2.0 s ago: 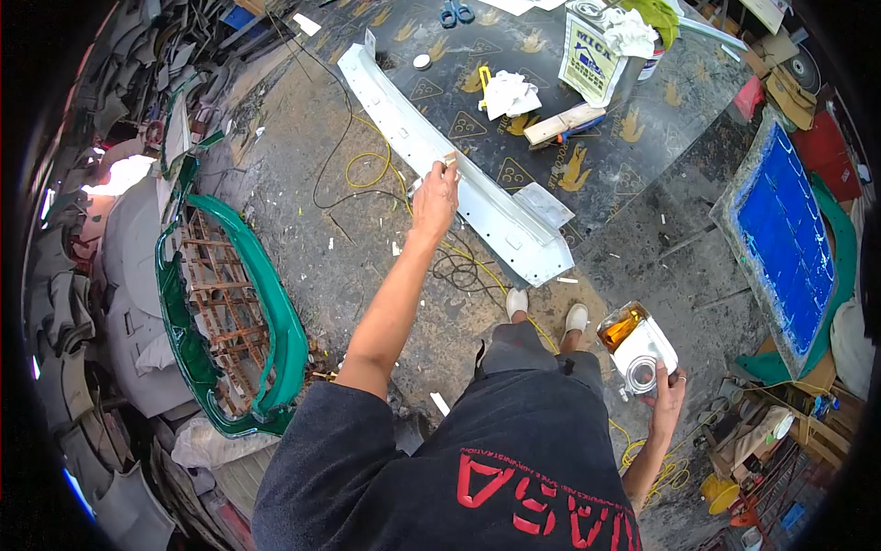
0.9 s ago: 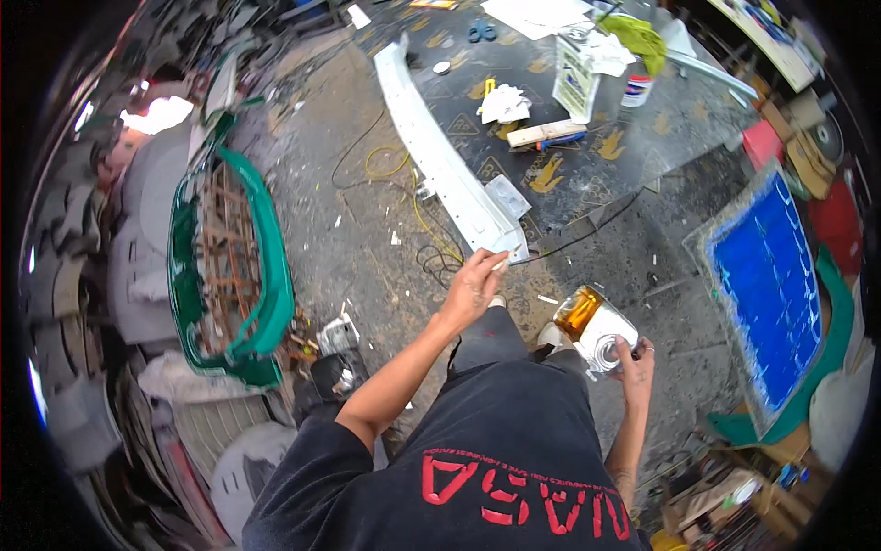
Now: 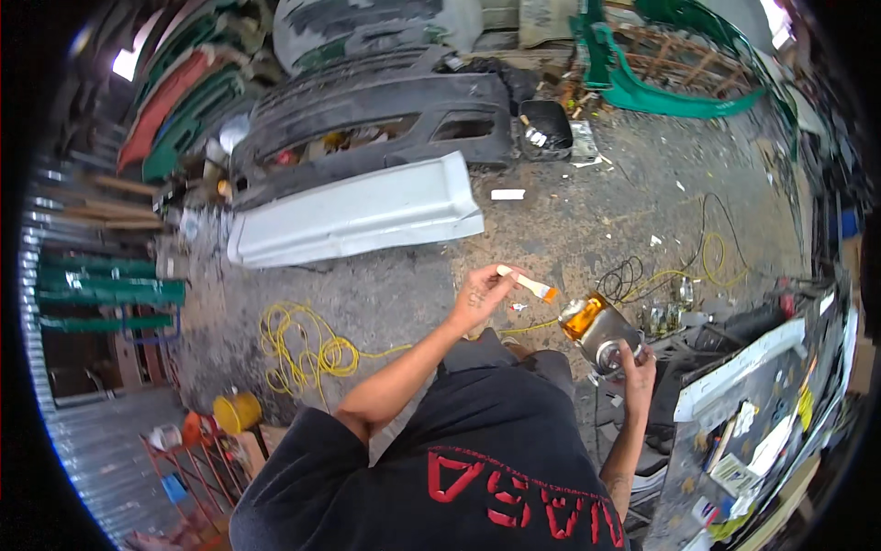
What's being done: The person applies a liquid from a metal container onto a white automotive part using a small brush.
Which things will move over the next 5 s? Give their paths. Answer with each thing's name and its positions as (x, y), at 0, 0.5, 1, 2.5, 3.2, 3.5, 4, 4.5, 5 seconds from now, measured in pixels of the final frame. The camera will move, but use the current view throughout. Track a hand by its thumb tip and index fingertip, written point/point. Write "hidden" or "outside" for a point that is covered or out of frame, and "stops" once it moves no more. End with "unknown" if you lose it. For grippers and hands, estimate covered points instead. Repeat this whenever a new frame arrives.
small wooden-handled brush: (529, 284) (431, 239) (426, 219) (397, 240) (407, 235) (449, 219) (456, 216) (451, 231) (399, 242)
cut-open metal can: (602, 333) (495, 242) (469, 192) (484, 146) (483, 146) (481, 146) (486, 140) stops
left hand: (516, 276)/(523, 274) (422, 243)/(428, 236) (422, 229)/(424, 223) (404, 251)/(400, 246) (414, 245)/(410, 240) (449, 231)/(446, 224) (453, 227)/(451, 221) (458, 243)/(450, 238) (403, 250)/(401, 246)
right hand: (626, 346)/(637, 344) (516, 240)/(538, 239) (480, 183)/(497, 176) (483, 123)/(499, 118) (483, 124)/(500, 120) (484, 123)/(501, 119) (490, 118)/(506, 118) stops

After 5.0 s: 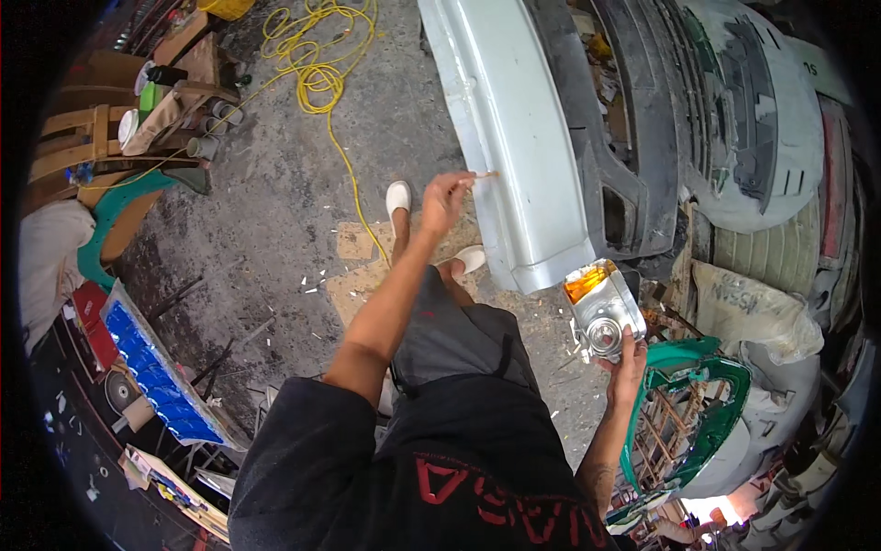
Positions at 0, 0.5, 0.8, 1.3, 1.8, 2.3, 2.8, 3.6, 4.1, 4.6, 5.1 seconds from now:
small wooden-handled brush: (476, 176) (495, 192) (484, 160) (487, 153) (492, 164) (484, 91) (515, 148) (504, 188) (498, 149) (464, 82) (490, 194)
cut-open metal can: (603, 309) (607, 310) (607, 312) (601, 286) (597, 276) (575, 234) (553, 196) (588, 264) (598, 286) (606, 296) (602, 268)
left hand: (465, 184)/(470, 179) (488, 186)/(495, 183) (473, 173)/(475, 166) (473, 146)/(483, 145) (477, 180)/(490, 170) (467, 88)/(475, 87) (504, 145)/(511, 142) (489, 185)/(503, 181) (487, 167)/(506, 157) (459, 96)/(467, 91) (477, 194)/(485, 191)
right hand: (631, 329)/(630, 328) (632, 331)/(633, 328) (632, 333)/(632, 331) (629, 306)/(627, 312) (626, 298)/(622, 306) (605, 252)/(615, 262) (578, 210)/(585, 223) (614, 283)/(614, 293) (623, 308)/(621, 309) (630, 318)/(627, 320) (628, 291)/(625, 295)

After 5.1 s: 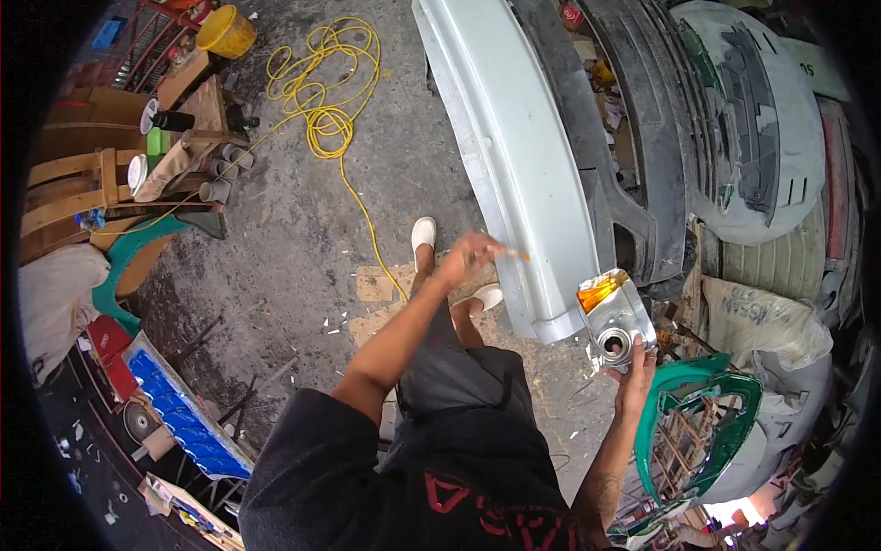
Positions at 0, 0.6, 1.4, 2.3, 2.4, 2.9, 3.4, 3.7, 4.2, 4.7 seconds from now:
small wooden-handled brush: (508, 252) (499, 239) (498, 236) (516, 262) (531, 298) (496, 213) (474, 132) (479, 129) (464, 117) (467, 154)
cut-open metal can: (614, 317) (612, 301) (603, 354) (581, 331) (569, 320) (539, 262) (549, 252) (577, 262) (597, 299) (587, 305)
left hand: (496, 253)/(503, 249) (488, 258)/(497, 242) (490, 251)/(492, 241) (495, 262)/(498, 256) (518, 295)/(523, 288) (484, 211)/(490, 206) (459, 127)/(465, 127) (465, 148)/(474, 138) (451, 122)/(454, 119) (454, 166)/(456, 161)
right hand: (638, 338)/(635, 338) (642, 325)/(633, 326) (628, 376)/(625, 373) (601, 353)/(609, 347) (590, 342)/(597, 337) (564, 279)/(573, 284) (573, 272)/(581, 281) (600, 287)/(596, 290) (616, 327)/(614, 325) (609, 334)/(615, 325)

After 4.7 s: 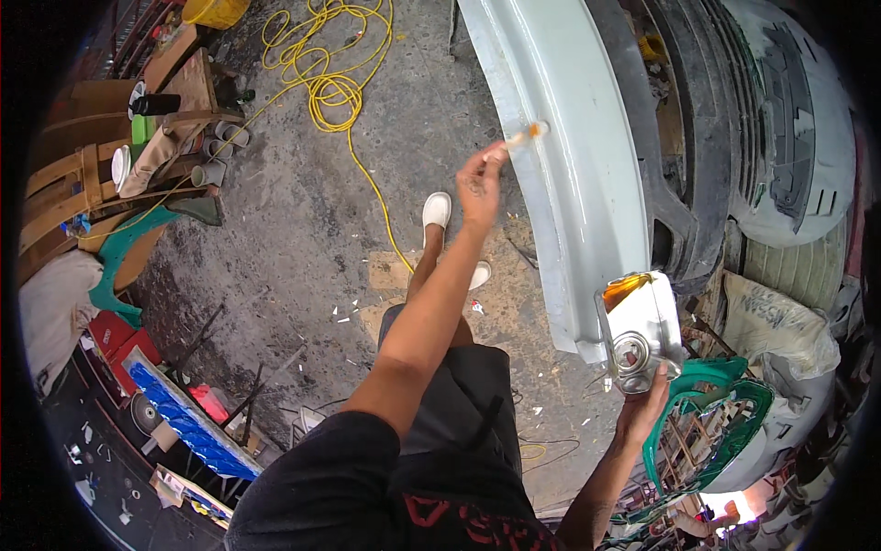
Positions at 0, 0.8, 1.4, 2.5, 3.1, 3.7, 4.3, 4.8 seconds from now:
small wooden-handled brush: (516, 139) (527, 146) (532, 152) (516, 101) (504, 98) (507, 102) (514, 55) (478, 11)
cut-open metal can: (640, 329) (635, 337) (638, 340) (611, 312) (555, 206) (545, 181) (597, 228) (615, 256)
left hand: (501, 153)/(501, 145) (515, 163)/(522, 152) (514, 170)/(520, 160) (506, 95)/(511, 94) (484, 115)/(497, 102) (497, 102)/(509, 101) (491, 77)/(503, 65) (461, 19)/(467, 16)
right hand: (663, 367)/(664, 351) (659, 372)/(654, 359) (660, 375)/(656, 358) (641, 349)/(639, 337) (581, 231)/(593, 241) (570, 199)/(583, 223) (625, 259)/(612, 264) (641, 289)/(626, 294)

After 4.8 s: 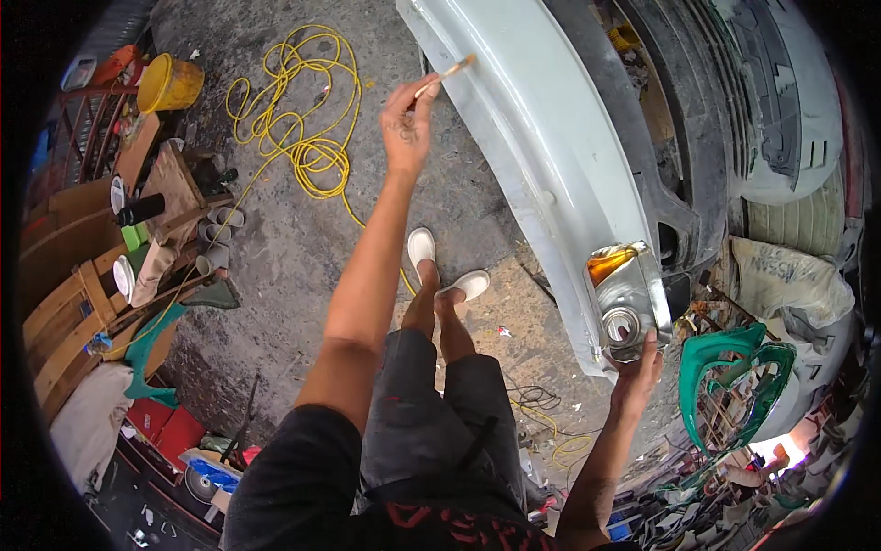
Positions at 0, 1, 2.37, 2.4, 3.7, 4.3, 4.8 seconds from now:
small wooden-handled brush: (447, 73) (461, 85) (487, 178) (481, 167) (396, 3) (451, 76) (528, 213)
cut-open metal can: (628, 300) (585, 283) (546, 230) (547, 228) (584, 247) (600, 277) (617, 312)
left hand: (433, 89)/(437, 81) (449, 108)/(458, 90) (477, 177)/(488, 170) (474, 170)/(485, 162) (378, 22)/(382, 11) (438, 110)/(453, 95) (507, 236)/(525, 219)
right hand: (654, 333)/(641, 328) (616, 313)/(615, 306) (572, 252)/(588, 257) (575, 251)/(592, 256) (614, 276)/(611, 274) (632, 315)/(623, 309) (644, 346)/(636, 335)

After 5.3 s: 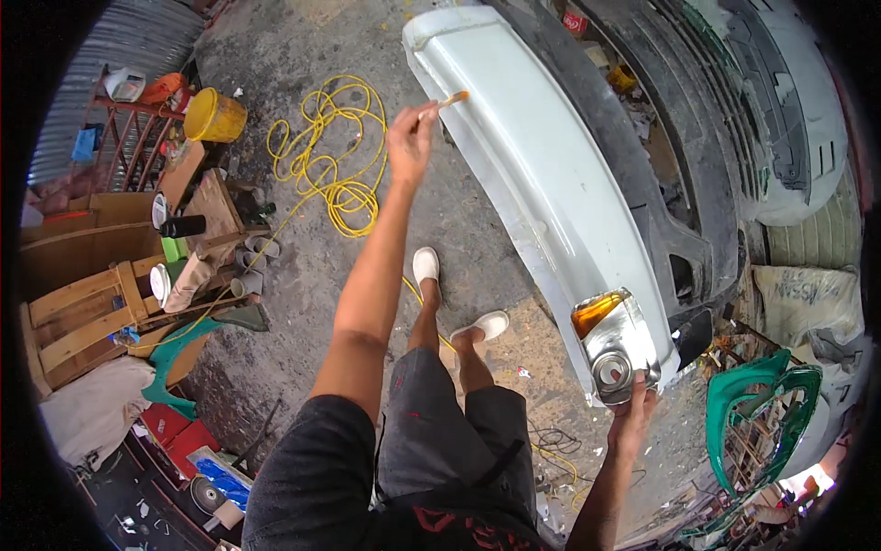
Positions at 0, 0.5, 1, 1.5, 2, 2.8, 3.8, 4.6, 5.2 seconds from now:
small wooden-handled brush: (443, 103) (483, 136) (424, 75) (467, 132) (476, 163) (458, 74) (409, 55) (497, 30) (432, 45)
cut-open metal can: (615, 344) (598, 295) (581, 245) (603, 256) (602, 261) (518, 127) (560, 216) (560, 248) (565, 215)
left hand: (435, 120)/(440, 114) (469, 138)/(475, 136) (410, 97)/(415, 87) (450, 142)/(460, 136) (461, 174)/(467, 165) (445, 66)/(449, 66) (389, 65)/(404, 64) (517, 29)/(510, 28) (425, 40)/(436, 47)
right hand: (643, 376)/(640, 368) (630, 327)/(630, 321) (614, 270)/(614, 274) (638, 284)/(630, 289) (635, 286)/(642, 289) (527, 135)/(564, 164) (571, 241)/(594, 257) (562, 283)/(580, 308) (573, 248)/(588, 282)

